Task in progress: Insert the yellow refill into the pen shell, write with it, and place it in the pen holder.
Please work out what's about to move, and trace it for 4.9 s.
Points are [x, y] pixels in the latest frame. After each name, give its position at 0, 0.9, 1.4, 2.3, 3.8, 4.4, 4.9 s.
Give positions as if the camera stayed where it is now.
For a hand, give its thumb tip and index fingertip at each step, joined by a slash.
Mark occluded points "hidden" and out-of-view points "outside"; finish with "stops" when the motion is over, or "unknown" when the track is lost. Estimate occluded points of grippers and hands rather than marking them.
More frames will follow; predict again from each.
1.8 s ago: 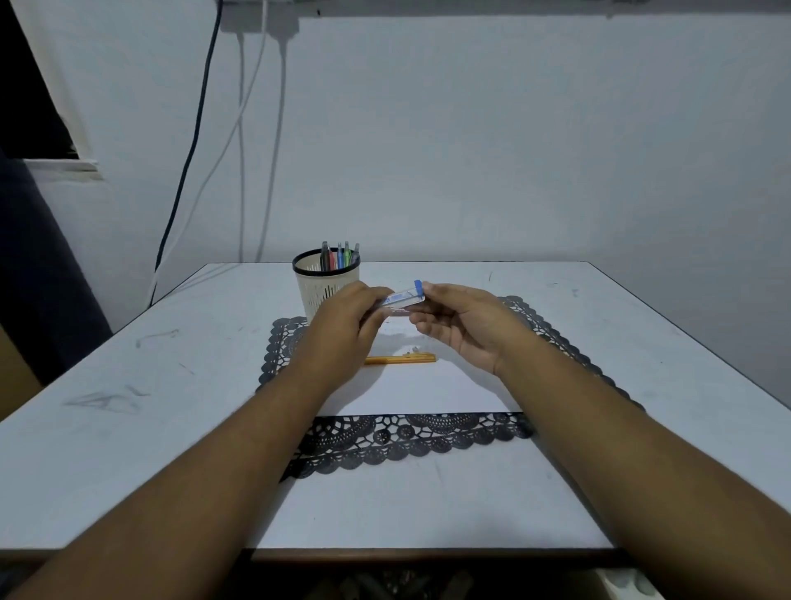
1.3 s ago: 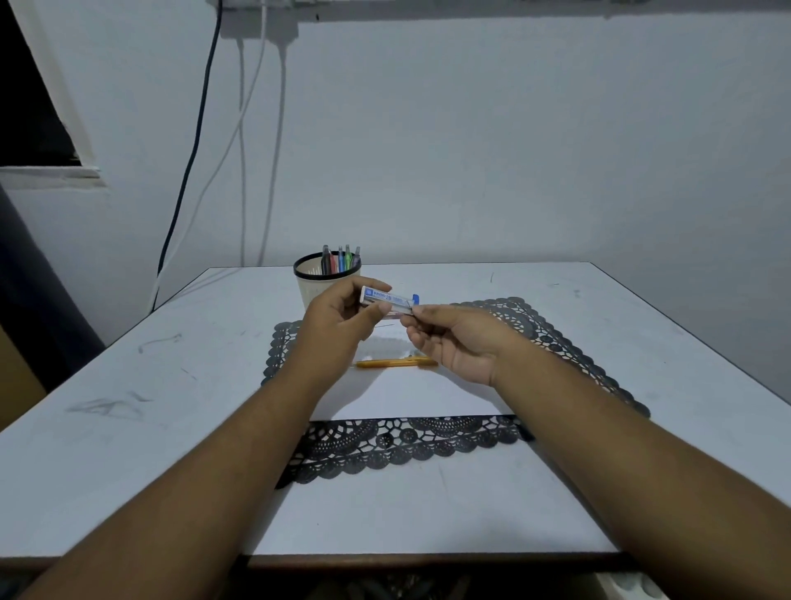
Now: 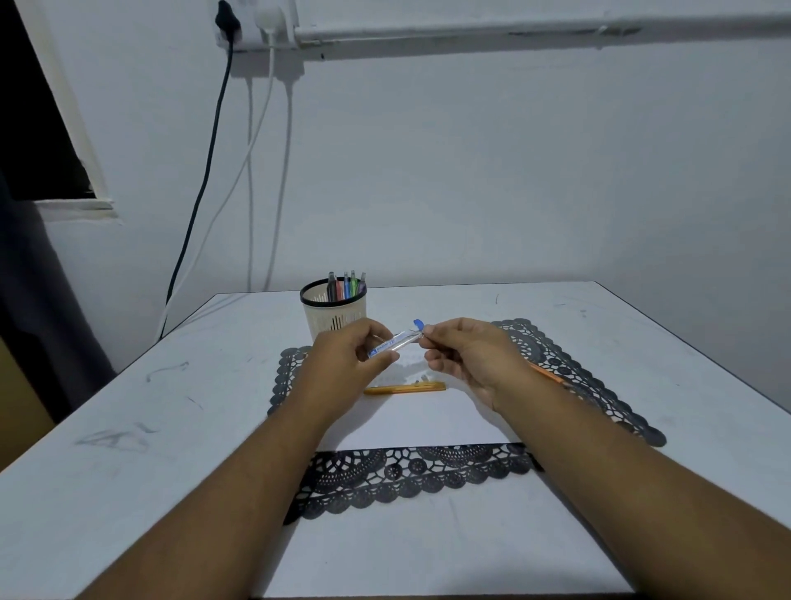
clear lead refill case with blue cap: [397, 340] [398, 340] [391, 321] [417, 306] [431, 337] stops
yellow mechanical pencil: [403, 388] [403, 388] [403, 388] [403, 388] [409, 358] [406, 346] [407, 346]
left hand: [395, 353]/[392, 339] [399, 353]/[395, 342] [393, 339]/[394, 318] [401, 322]/[403, 291] [398, 362]/[400, 366] [397, 351]/[402, 355] [398, 351]/[403, 354]
right hand: [425, 331]/[427, 336] [434, 307]/[435, 323] [455, 302]/[462, 316] [469, 336]/[447, 327] [457, 319]/[455, 317] [456, 311]/[452, 310] [451, 313]/[450, 310]

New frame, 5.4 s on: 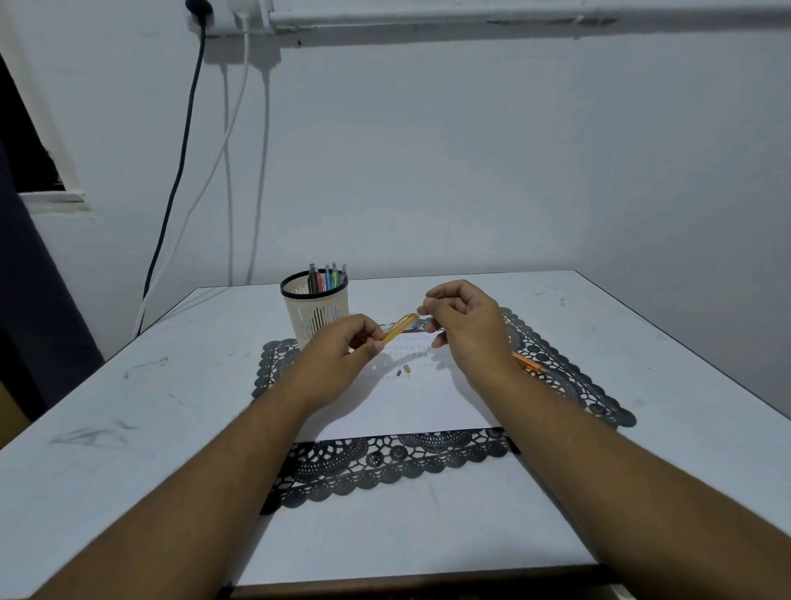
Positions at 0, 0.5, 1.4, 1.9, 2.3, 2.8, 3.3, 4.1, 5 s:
yellow mechanical pencil: [388, 335] [390, 333] [393, 331] [392, 328] [383, 325] [384, 329] [383, 336] [387, 330] [371, 330]
small dark pencil eraser plug: [398, 372] [398, 372] [398, 372] [398, 372] [398, 372] [396, 372] [415, 318] [415, 313] [404, 321]
left hand: [380, 341]/[384, 343] [380, 340]/[385, 343] [383, 339]/[387, 341] [381, 336]/[384, 339] [374, 333]/[378, 334] [373, 338]/[378, 340] [371, 345]/[376, 347] [376, 338]/[379, 336] [358, 333]/[362, 333]
right hand: [429, 305]/[429, 301] [428, 305]/[428, 301] [429, 304]/[430, 296] [424, 305]/[415, 307] [404, 349]/[400, 350] [398, 363]/[396, 371] [425, 319]/[416, 317] [417, 310]/[416, 314] [411, 327]/[411, 332]

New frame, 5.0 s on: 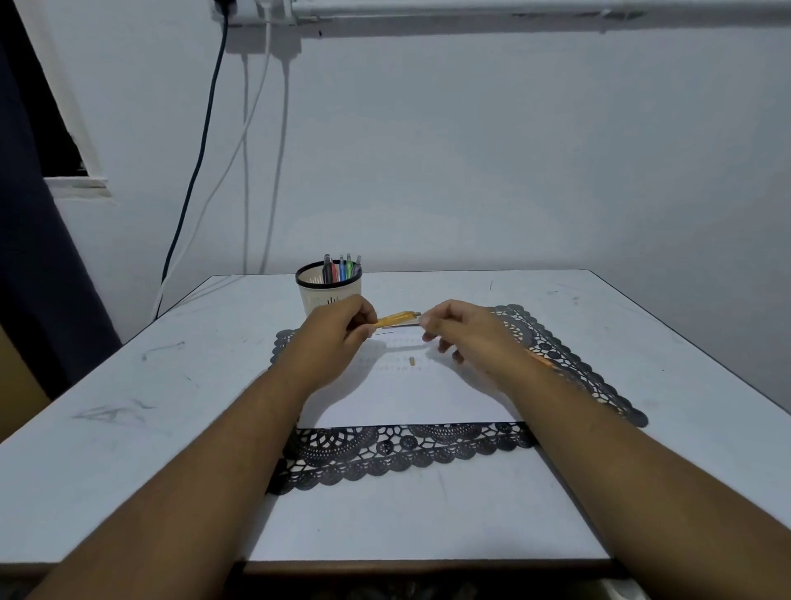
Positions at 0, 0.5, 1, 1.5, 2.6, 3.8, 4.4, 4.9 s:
yellow mechanical pencil: [384, 322] [381, 330] [390, 333] [394, 325] [417, 308] [455, 311] stops
small yellowish pencil cap: [412, 361] [414, 359] [421, 324] [425, 317] [440, 284] [496, 272] stops
left hand: [371, 324]/[375, 325] [370, 332]/[373, 331] [378, 336]/[381, 335] [380, 331]/[385, 331] [400, 326]/[403, 323] [414, 347]/[411, 355] stops
right hand: [424, 320]/[424, 325] [415, 353]/[420, 356] [429, 322]/[421, 322] [432, 313]/[425, 313] [424, 300]/[415, 309] [490, 270]/[487, 298] stops

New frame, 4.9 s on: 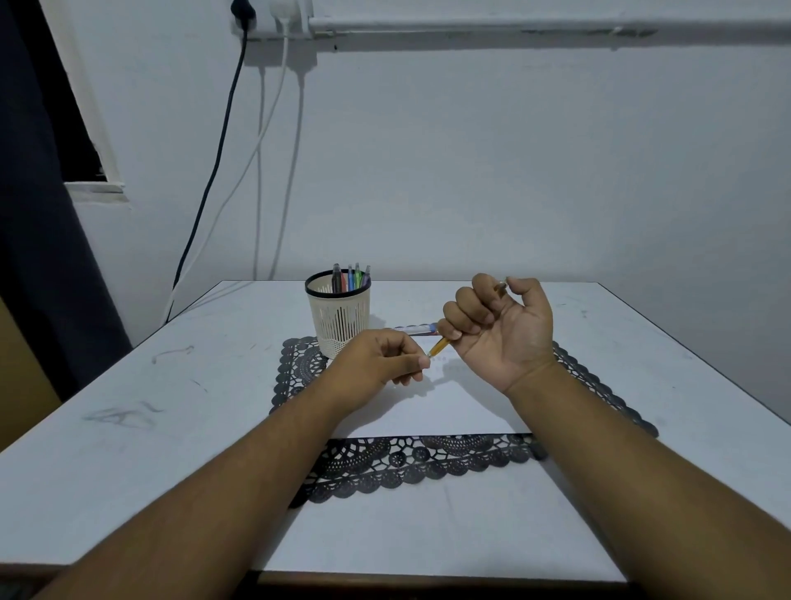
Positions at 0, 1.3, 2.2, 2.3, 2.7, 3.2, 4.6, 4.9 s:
yellow mechanical pencil: [465, 323] [464, 322] [466, 321] [466, 320] [466, 321] [467, 321] [472, 302] [513, 323]
small yellowish pencil cap: [504, 286] [503, 284] [504, 283] [505, 281] [505, 282] [507, 281] [522, 287] [552, 310]
left hand: [426, 361]/[422, 367] [426, 360]/[423, 366] [429, 363]/[424, 368] [429, 362]/[425, 368] [428, 362]/[424, 368] [429, 364]/[424, 369] [396, 325]/[391, 350] [383, 355]/[373, 371]
right hand: [500, 283]/[499, 310] [497, 281]/[499, 307] [498, 280]/[501, 306] [499, 279]/[500, 306] [498, 282]/[500, 307] [499, 279]/[499, 305] [464, 292]/[457, 302] [475, 336]/[468, 335]

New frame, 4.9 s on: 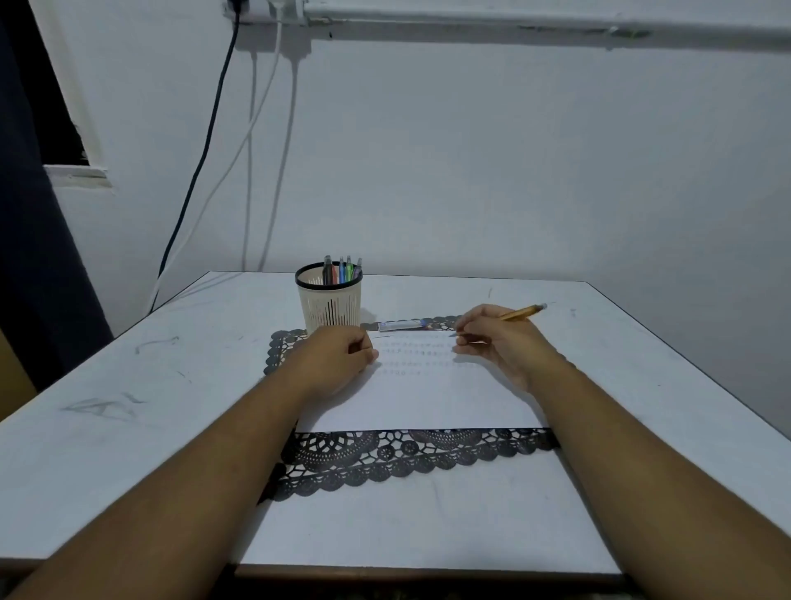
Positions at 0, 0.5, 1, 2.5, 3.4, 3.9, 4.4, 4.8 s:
yellow mechanical pencil: [504, 319] [471, 331] [473, 331] [478, 330] [485, 328] stops
small yellowish pencil cap: [543, 307] [499, 301] [499, 301] [502, 298] [507, 295] stops
left hand: [373, 349]/[363, 365] [381, 362]/[364, 376] stops
right hand: [466, 332]/[459, 330] [446, 361]/[449, 356] [445, 359]/[450, 356] [453, 360]/[460, 356] [461, 361]/[469, 357] [461, 360]/[470, 355] [467, 361]/[476, 355] [467, 363]/[475, 357]

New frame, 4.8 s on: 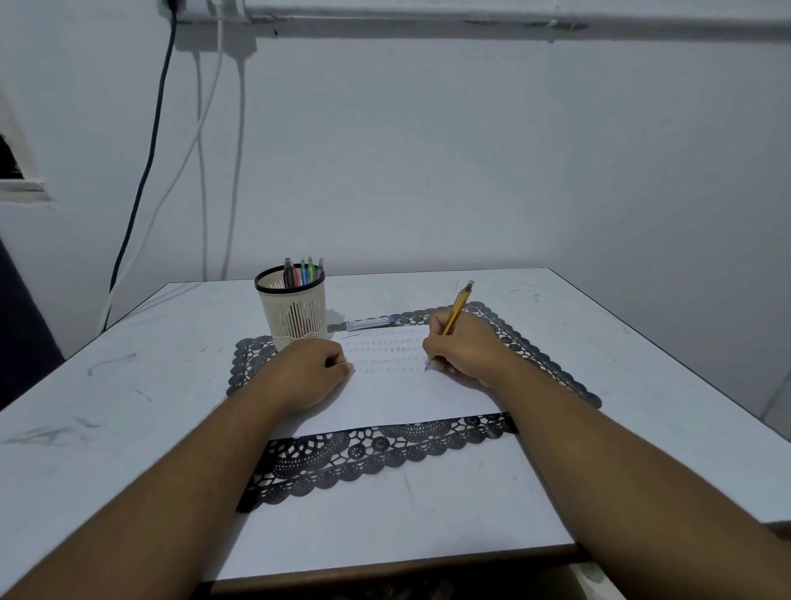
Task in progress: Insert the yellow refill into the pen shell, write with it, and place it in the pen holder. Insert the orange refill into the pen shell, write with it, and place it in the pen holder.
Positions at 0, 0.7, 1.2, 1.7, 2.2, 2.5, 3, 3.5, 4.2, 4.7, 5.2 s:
yellow mechanical pencil: [452, 319] [386, 252] [307, 264] [306, 271] stops
orange mechanical pencil: [504, 354] [504, 354] hidden hidden hidden [469, 336] [360, 352] [358, 340] [355, 337] [354, 355] [359, 367]
small yellowish pencil cap: [470, 285] [420, 216] [361, 237] [307, 256] stops
small translucent pencil cap: hidden hidden hidden hidden hidden hidden hidden hidden [383, 333] [386, 354] [379, 358]
left hand: [349, 362]/[329, 378] [300, 296]/[232, 267] [313, 323]/[248, 283] [305, 300]/[259, 262] [370, 365]/[364, 343] [372, 368]/[367, 345] [376, 356]/[375, 324] [359, 341]/[368, 332] [354, 342]/[361, 334] [354, 354]/[362, 357] [360, 366]/[372, 361]
right hand: [434, 354]/[441, 348] [368, 250]/[371, 251] [290, 237]/[305, 243] [352, 291]/[366, 300] [442, 316]/[447, 316] [489, 362]/[490, 353] [372, 347]/[377, 359] [379, 337]/[375, 344] [384, 336]/[383, 340] [392, 355]/[387, 356] [405, 348]/[401, 354]

